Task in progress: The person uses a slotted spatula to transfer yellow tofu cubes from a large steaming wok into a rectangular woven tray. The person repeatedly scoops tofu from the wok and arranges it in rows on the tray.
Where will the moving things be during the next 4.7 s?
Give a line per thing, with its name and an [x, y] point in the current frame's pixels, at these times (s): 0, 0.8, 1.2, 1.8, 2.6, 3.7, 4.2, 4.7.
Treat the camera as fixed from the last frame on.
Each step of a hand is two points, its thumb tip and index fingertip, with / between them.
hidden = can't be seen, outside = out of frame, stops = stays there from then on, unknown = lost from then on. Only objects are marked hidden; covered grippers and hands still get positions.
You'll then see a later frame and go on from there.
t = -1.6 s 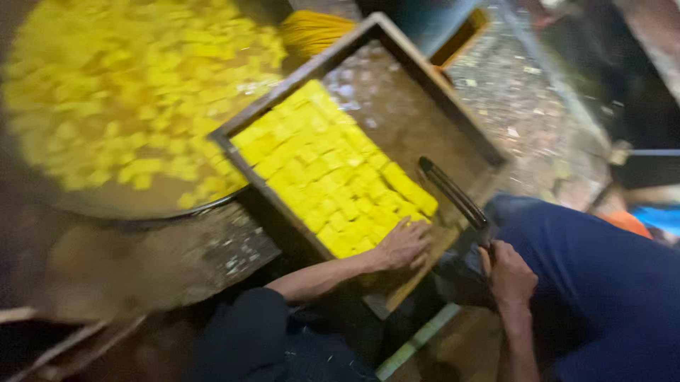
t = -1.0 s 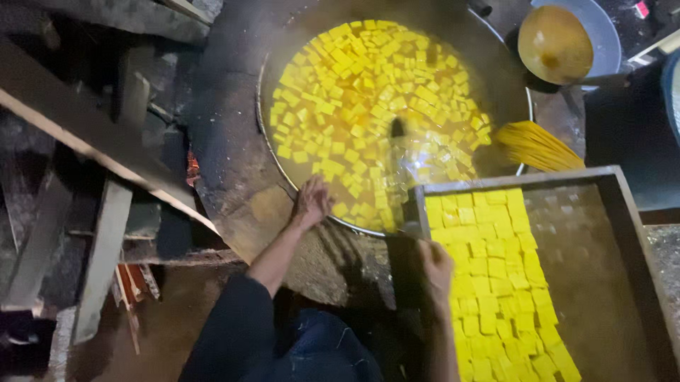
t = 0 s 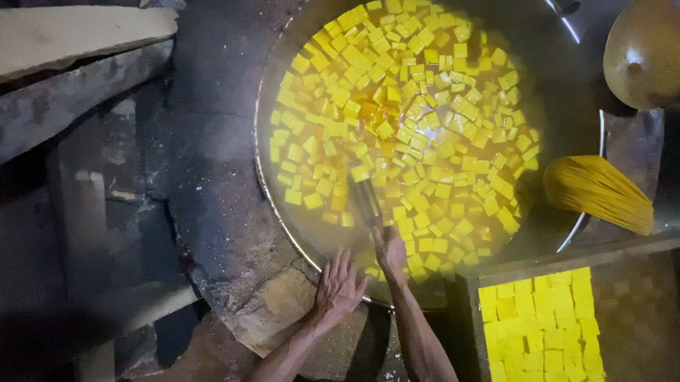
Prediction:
black slotted spatula: [370, 208] [371, 195] [384, 242] [442, 224] [615, 332] [391, 225] [354, 189] [390, 223]
scoop of yellow tofu cubes: [360, 172] [368, 151] [381, 220] [456, 174] [576, 271] [599, 287] stops
scoop of yellow tofu cubes: hidden hidden hidden hidden hidden hidden [337, 148] [387, 195]
left hand: [367, 278]/[352, 261] [366, 280]/[352, 255] [365, 279]/[350, 253] [342, 269]/[328, 249] [339, 304]/[332, 290] [364, 275]/[349, 249] [362, 287]/[349, 258] [362, 283]/[347, 258]
right hand: [373, 226]/[383, 229] [378, 231]/[379, 230] [392, 264]/[396, 277] [443, 269]/[435, 264] [594, 365]/[606, 371] [398, 241]/[407, 248] [365, 206]/[368, 213] [397, 255]/[399, 256]

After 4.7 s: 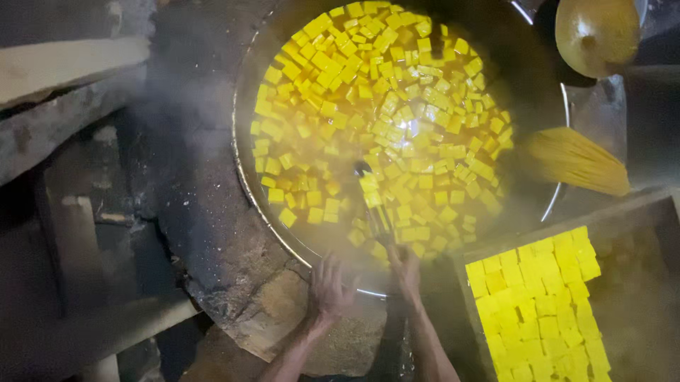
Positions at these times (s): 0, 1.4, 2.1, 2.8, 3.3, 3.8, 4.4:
black slotted spatula: [379, 218] [610, 360] outside outside [481, 259] [366, 218] [354, 209]
scoop of yellow tofu cubes: [371, 190] [640, 340] [608, 323] [608, 323] hidden hidden hidden
left hand: [357, 278]/[340, 256] [342, 303]/[331, 288] [542, 319]/[547, 310] [526, 327]/[528, 319] [352, 263]/[343, 252] [345, 265]/[326, 242] [346, 272]/[331, 252]
right hand: [389, 247]/[392, 249] outside outside outside [491, 326]/[486, 314] [380, 239]/[385, 248] [361, 229]/[369, 238]

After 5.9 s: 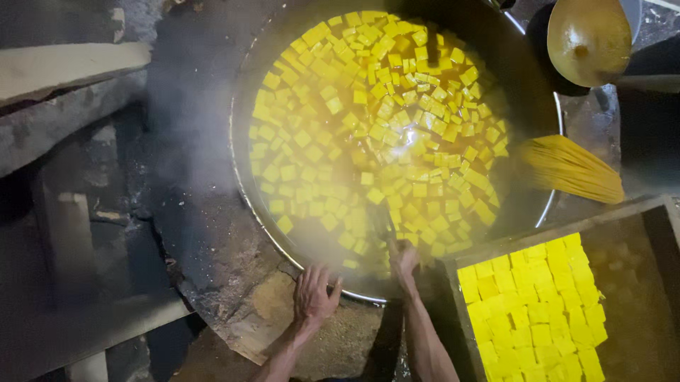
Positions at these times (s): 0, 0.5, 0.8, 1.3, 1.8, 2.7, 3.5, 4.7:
black slotted spatula: [382, 221] [368, 206] [359, 172] [376, 209] [364, 215] [369, 166] outside outside
scoop of yellow tofu cubes: [374, 194] [359, 183] [355, 147] [376, 209] [354, 199] [362, 137] outside outside
left hand: [340, 280]/[329, 267] [338, 279]/[330, 266] [335, 280]/[322, 263] [339, 280]/[317, 254] [336, 279]/[318, 255] [331, 276]/[311, 254] [376, 308]/[371, 296] [592, 380]/[616, 376]
right hand: [386, 234]/[396, 239] [368, 223]/[376, 233] [359, 193]/[367, 190] [386, 246]/[394, 246] [368, 227]/[377, 226] [382, 204]/[384, 202] outside outside

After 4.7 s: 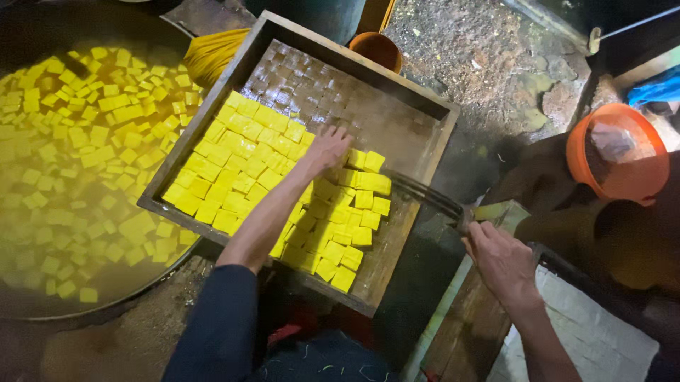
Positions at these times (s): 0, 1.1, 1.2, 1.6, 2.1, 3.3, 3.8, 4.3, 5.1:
black slotted spatula: [436, 201] [338, 166] [258, 154] [147, 223] [132, 218] [425, 211] [457, 195] [483, 288] [476, 287]
scoop of yellow tofu cubes: hidden hidden hidden hidden [106, 210] [397, 171] [391, 189] [388, 188] [394, 176]
left hand: [341, 158]/[350, 140] [176, 231]/[176, 225] [108, 251]/[99, 241] [125, 266]/[102, 263] [135, 273]/[119, 270] [110, 256]/[106, 252] [340, 199]/[331, 178] [392, 208]/[394, 181] [349, 152]/[344, 139]
right hand: [465, 240]/[479, 236] [360, 204]/[367, 199] [288, 199]/[294, 196] [167, 230]/[186, 228] [143, 225]/[165, 224] [445, 241]/[456, 239] [470, 223]/[486, 222] [495, 329]/[504, 334] [488, 329]/[491, 331]

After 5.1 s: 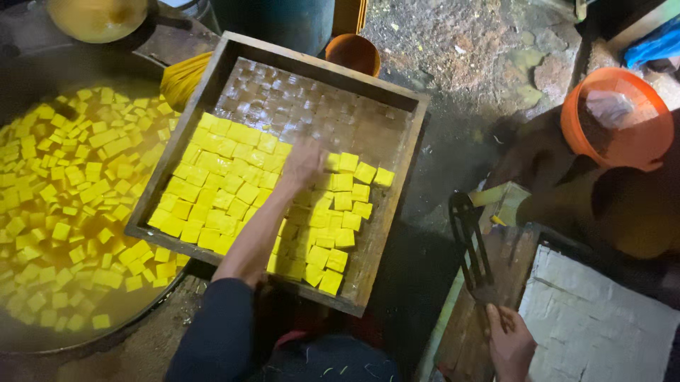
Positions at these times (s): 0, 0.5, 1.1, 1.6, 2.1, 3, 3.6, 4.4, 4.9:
black slotted spatula: [476, 267] [349, 180] [153, 242] [160, 225] [124, 242] [136, 232] [159, 233] [93, 241] [249, 153]
scoop of yellow tofu cubes: hidden hidden hidden hidden [64, 259] [95, 228] [120, 229] [32, 226] [196, 122]
left hand: [329, 150]/[322, 138] [158, 232]/[149, 226] [136, 292]/[119, 292] [147, 296]/[129, 295] [144, 297]/[136, 297] [150, 299]/[144, 299] [154, 300]/[148, 299] [150, 309]/[142, 312] [128, 313]/[119, 312]
right hand: [492, 308]/[497, 310] [375, 205]/[381, 203] [178, 246]/[196, 239] [178, 230]/[190, 221] [140, 240]/[151, 229] [147, 239]/[165, 242] [182, 243]/[193, 242] [120, 256]/[130, 256] [276, 173]/[282, 170]

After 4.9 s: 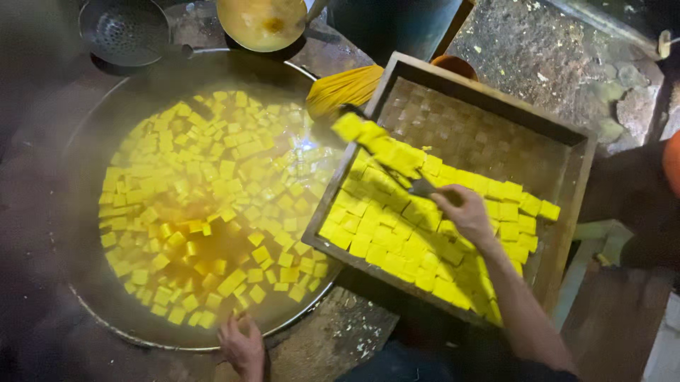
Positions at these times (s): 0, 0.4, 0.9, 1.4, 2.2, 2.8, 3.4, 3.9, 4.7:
black slotted spatula: [404, 174] [446, 151] [462, 147] [422, 136] [292, 251] [257, 220] [260, 250] [231, 234] [490, 161]
scoop of yellow tofu cubes: [377, 143] [402, 131] [406, 135] [393, 124] stops
scoop of yellow tofu cubes: hidden hidden hidden hidden hidden [237, 188] [246, 243] [186, 213] [434, 156]
left hand: [251, 313]/[239, 311] [297, 199]/[291, 190] [377, 136]/[387, 115] [281, 230]/[272, 215] [275, 302]/[253, 297] [279, 300]/[266, 300] [272, 302]/[255, 301] [267, 317]/[253, 316] [291, 331]/[280, 327]
right hand: [434, 198]/[434, 195] [461, 166]/[471, 159] [482, 181]/[492, 173] [446, 173]/[451, 165] [309, 258]/[321, 256] [282, 238]/[286, 236] [284, 253]/[293, 249] [278, 248]/[279, 241] [513, 188]/[524, 184]

